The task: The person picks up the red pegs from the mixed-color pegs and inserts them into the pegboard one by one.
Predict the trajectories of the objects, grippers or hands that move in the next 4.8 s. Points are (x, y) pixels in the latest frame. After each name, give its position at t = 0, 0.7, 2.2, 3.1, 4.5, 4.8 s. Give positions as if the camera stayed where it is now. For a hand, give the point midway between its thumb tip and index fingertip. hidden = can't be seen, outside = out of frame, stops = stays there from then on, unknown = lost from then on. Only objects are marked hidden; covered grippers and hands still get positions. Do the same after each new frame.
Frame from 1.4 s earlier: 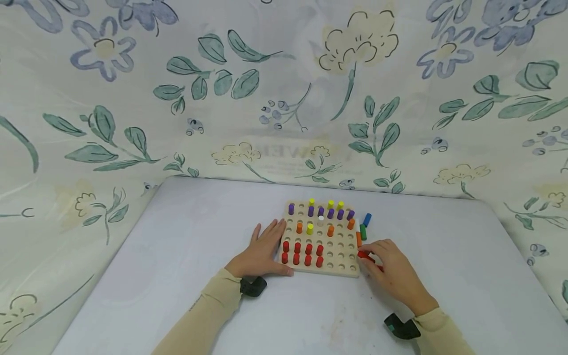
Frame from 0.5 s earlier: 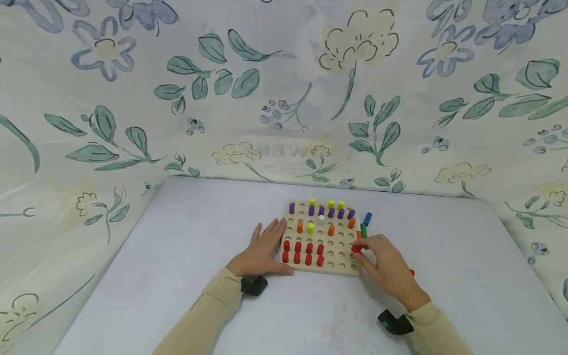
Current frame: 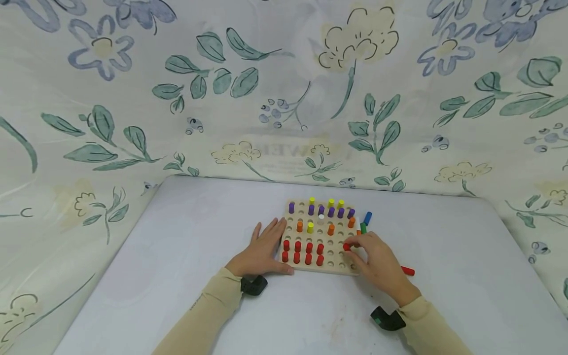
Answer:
red wooden peg: (348, 247) (338, 248) (332, 249) stops
right hand: (329, 248) (321, 249) (316, 249) (317, 250) (352, 241) (361, 242)

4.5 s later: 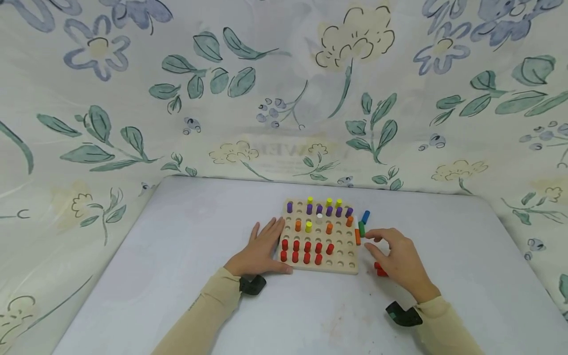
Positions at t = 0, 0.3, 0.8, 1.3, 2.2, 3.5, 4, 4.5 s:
red wooden peg: (401, 268) (401, 268) (401, 268) (402, 267) (402, 267) (403, 254) (398, 251) (390, 252)
right hand: (350, 240) (359, 241) (374, 247) (377, 256) (378, 262) (381, 254) (379, 251) (372, 251)

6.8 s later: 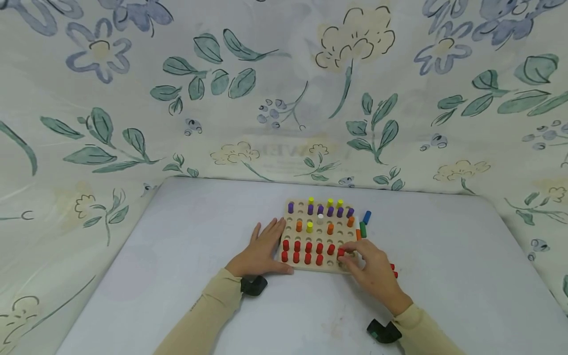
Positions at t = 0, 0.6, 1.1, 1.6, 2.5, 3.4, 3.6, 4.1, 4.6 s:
red wooden peg: (341, 252) (335, 258) (333, 259) stops
right hand: (325, 253) (320, 257) (318, 259) (317, 260) (317, 260) (325, 255) (329, 254) (344, 249) (359, 245)

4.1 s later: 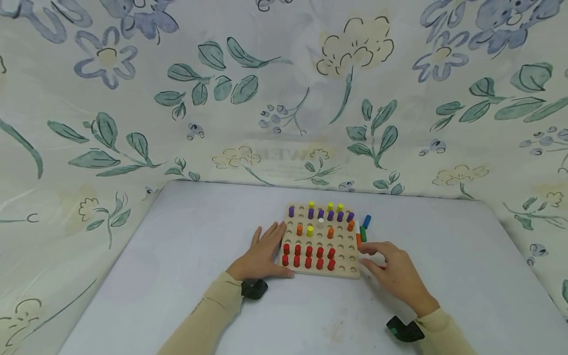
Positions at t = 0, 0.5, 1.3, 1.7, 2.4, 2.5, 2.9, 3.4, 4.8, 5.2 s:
red wooden peg: (385, 269) (385, 269) (385, 269) (385, 269) (386, 264) (387, 265) (387, 264) (387, 263) (383, 254) (380, 254)
right hand: (344, 253) (359, 248) (361, 258) (361, 261) (364, 262) (364, 263) (364, 264) (364, 265) (363, 255) (360, 253)

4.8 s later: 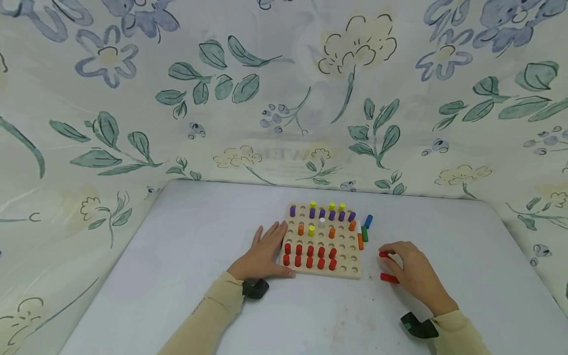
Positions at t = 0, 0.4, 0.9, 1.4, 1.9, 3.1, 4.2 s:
red wooden peg: (385, 254) (381, 254) (379, 253) (375, 252) (368, 251) (352, 253) (344, 253)
right hand: (364, 255) (362, 253) (360, 253) (356, 252) (350, 250) (335, 253) (329, 252)

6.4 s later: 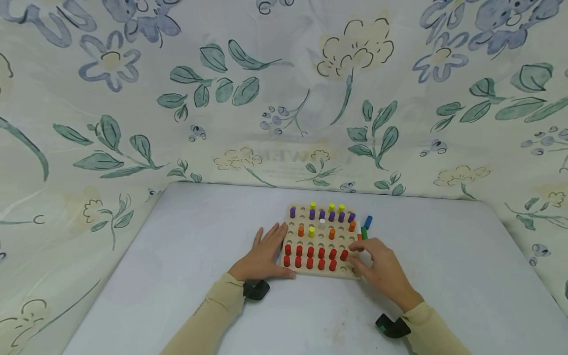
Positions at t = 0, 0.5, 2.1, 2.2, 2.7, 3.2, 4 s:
right hand: (333, 254) (345, 255) (362, 271) stops

